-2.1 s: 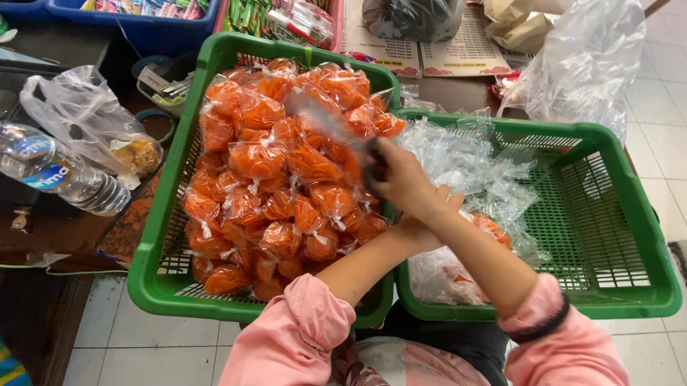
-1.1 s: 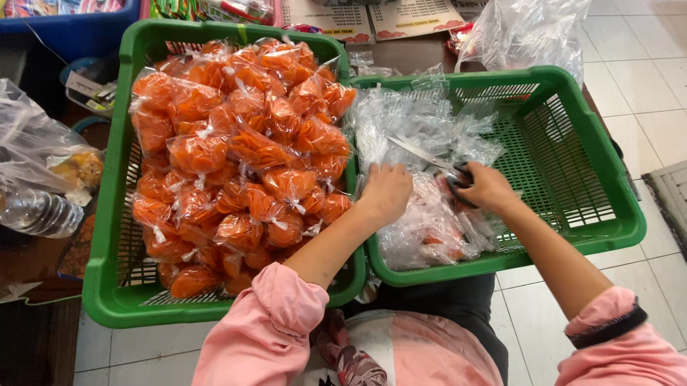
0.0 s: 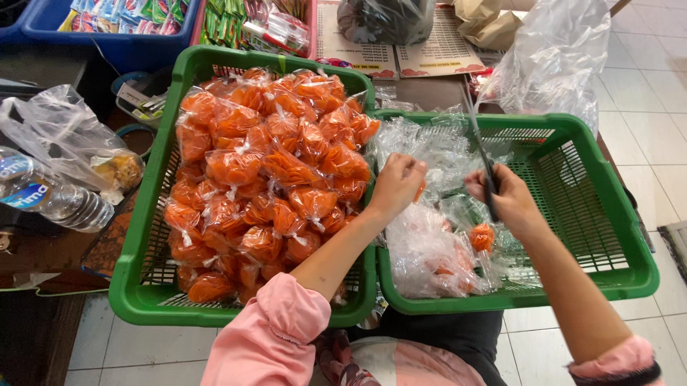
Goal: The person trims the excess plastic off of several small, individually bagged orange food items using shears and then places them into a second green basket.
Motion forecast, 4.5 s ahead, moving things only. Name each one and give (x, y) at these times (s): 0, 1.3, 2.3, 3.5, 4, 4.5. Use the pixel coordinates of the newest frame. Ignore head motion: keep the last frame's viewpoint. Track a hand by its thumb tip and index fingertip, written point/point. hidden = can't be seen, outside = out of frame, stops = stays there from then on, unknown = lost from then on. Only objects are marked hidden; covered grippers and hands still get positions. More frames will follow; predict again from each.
black-handled metal shears: (485, 166) (460, 182) (505, 125) (490, 176) (461, 214) (517, 155)
small bag of orange food: (418, 188) (440, 181) (452, 165) (339, 184) stops
small bag of orange food: (482, 237) (482, 237) (482, 237) (482, 237) (484, 209) (486, 181)
left hand: (426, 167)/(425, 175) (428, 163)/(430, 165) (421, 165)/(423, 168) (412, 214)/(419, 214) (419, 216)/(415, 211) (436, 192)/(437, 175)
right hand: (466, 189)/(474, 179) (514, 166)/(469, 230) (450, 167)/(466, 150) (480, 204)/(504, 191) (469, 245)/(479, 225) (484, 189)/(493, 176)

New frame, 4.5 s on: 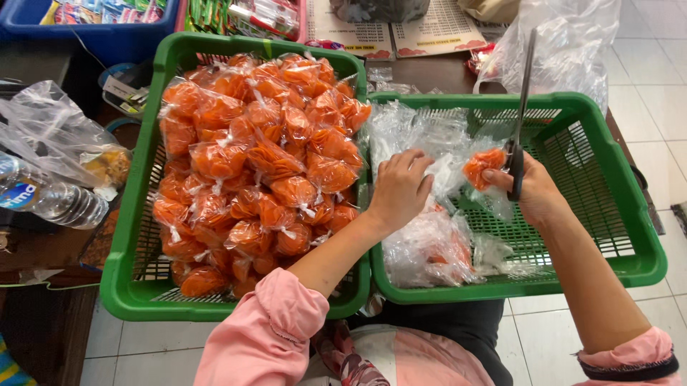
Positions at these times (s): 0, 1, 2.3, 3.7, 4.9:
black-handled metal shears: (517, 139) (470, 187) (436, 164) (330, 175) (440, 181)
small bag of orange food: (484, 167) (412, 151) (423, 158) (335, 194) (337, 188)
left hand: (432, 181)/(433, 162) (391, 130)/(399, 135) (417, 145)/(422, 153) (451, 205)/(443, 195) (435, 217)/(430, 214)
right hand: (482, 176)/(492, 162) (521, 203)/(486, 235) (499, 152)/(441, 218) (346, 205)/(352, 187) (445, 215)/(457, 198)

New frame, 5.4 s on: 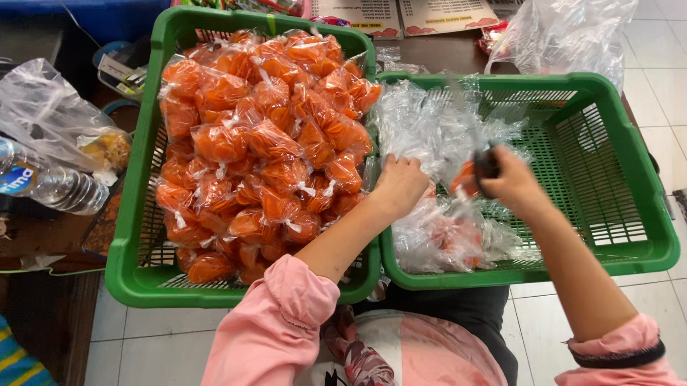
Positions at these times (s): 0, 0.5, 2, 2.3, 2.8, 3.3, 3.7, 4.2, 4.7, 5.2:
black-handled metal shears: (479, 142) (496, 104) (448, 159) (448, 153) (448, 156) (444, 153) (442, 143) (530, 108) (461, 103) (342, 138)
small bag of orange food: (465, 179) (475, 156) (436, 146) (437, 135) (446, 132) (444, 125) (446, 130) (457, 133) (402, 135) (337, 176)
left hand: (416, 186)/(416, 185) (465, 183)/(447, 189) (415, 143)/(420, 138) (415, 140)/(421, 137) (417, 141)/(426, 138) (411, 140)/(423, 136) (419, 150)/(433, 147) (415, 139)/(422, 130) (436, 172)/(446, 167) (451, 198)/(442, 193)
right hand: (466, 187)/(475, 167) (472, 151)/(498, 145) (512, 158)/(449, 211) (516, 150)/(457, 207) (519, 155)/(445, 212) (508, 151)/(453, 207) (501, 140)/(455, 194) (458, 147)/(477, 135) (397, 166)/(418, 136) (348, 187)/(359, 164)

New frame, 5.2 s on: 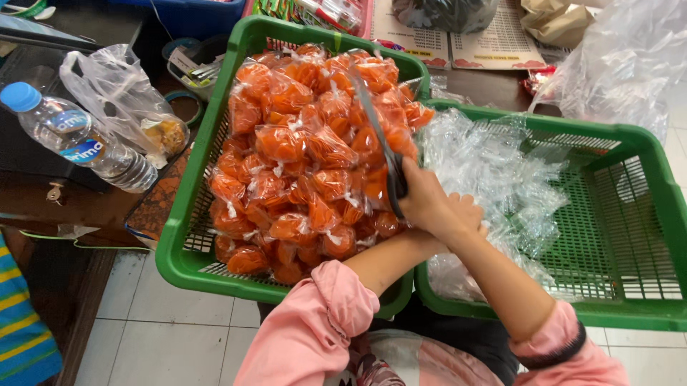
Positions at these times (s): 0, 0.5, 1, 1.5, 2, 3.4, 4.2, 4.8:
black-handled metal shears: (388, 153) (477, 162) (491, 243) (539, 177) (568, 162) (496, 201) (489, 186) (562, 173)
small bag of orange food: (492, 273) (492, 273) (492, 273) (510, 209) (523, 186) (478, 156) (495, 161) (515, 182)
left hand: (482, 228)/(472, 221) (463, 217)/(457, 208) (462, 210)/(465, 208) (481, 191)/(478, 189) (512, 203)/(486, 216) (466, 148)/(464, 154) (487, 155)/(489, 157) (480, 168)/(486, 172)
right hand: (387, 201)/(400, 180) (467, 201)/(479, 183) (486, 289)/(507, 267) (515, 213)/(525, 203) (514, 196)/(537, 180) (562, 227)/(477, 251) (552, 203)/(483, 234) (502, 207)/(523, 192)

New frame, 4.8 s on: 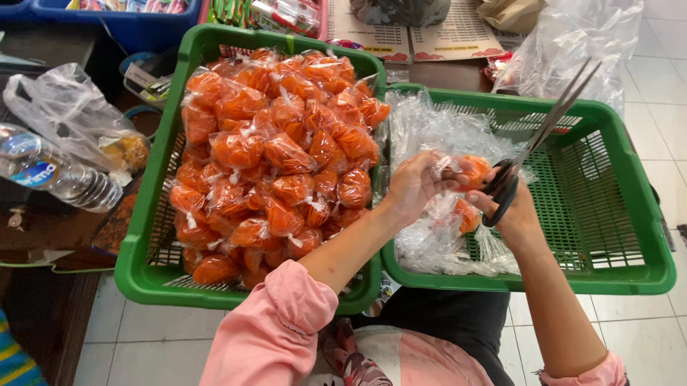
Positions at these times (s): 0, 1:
black-handled metal shears: (521, 159) (288, 162)
small bag of orange food: (470, 173) (357, 145)
left hand: (441, 161)/(447, 165) (439, 202)/(444, 195)
right hand: (467, 197)/(487, 181) (323, 198)/(330, 173)

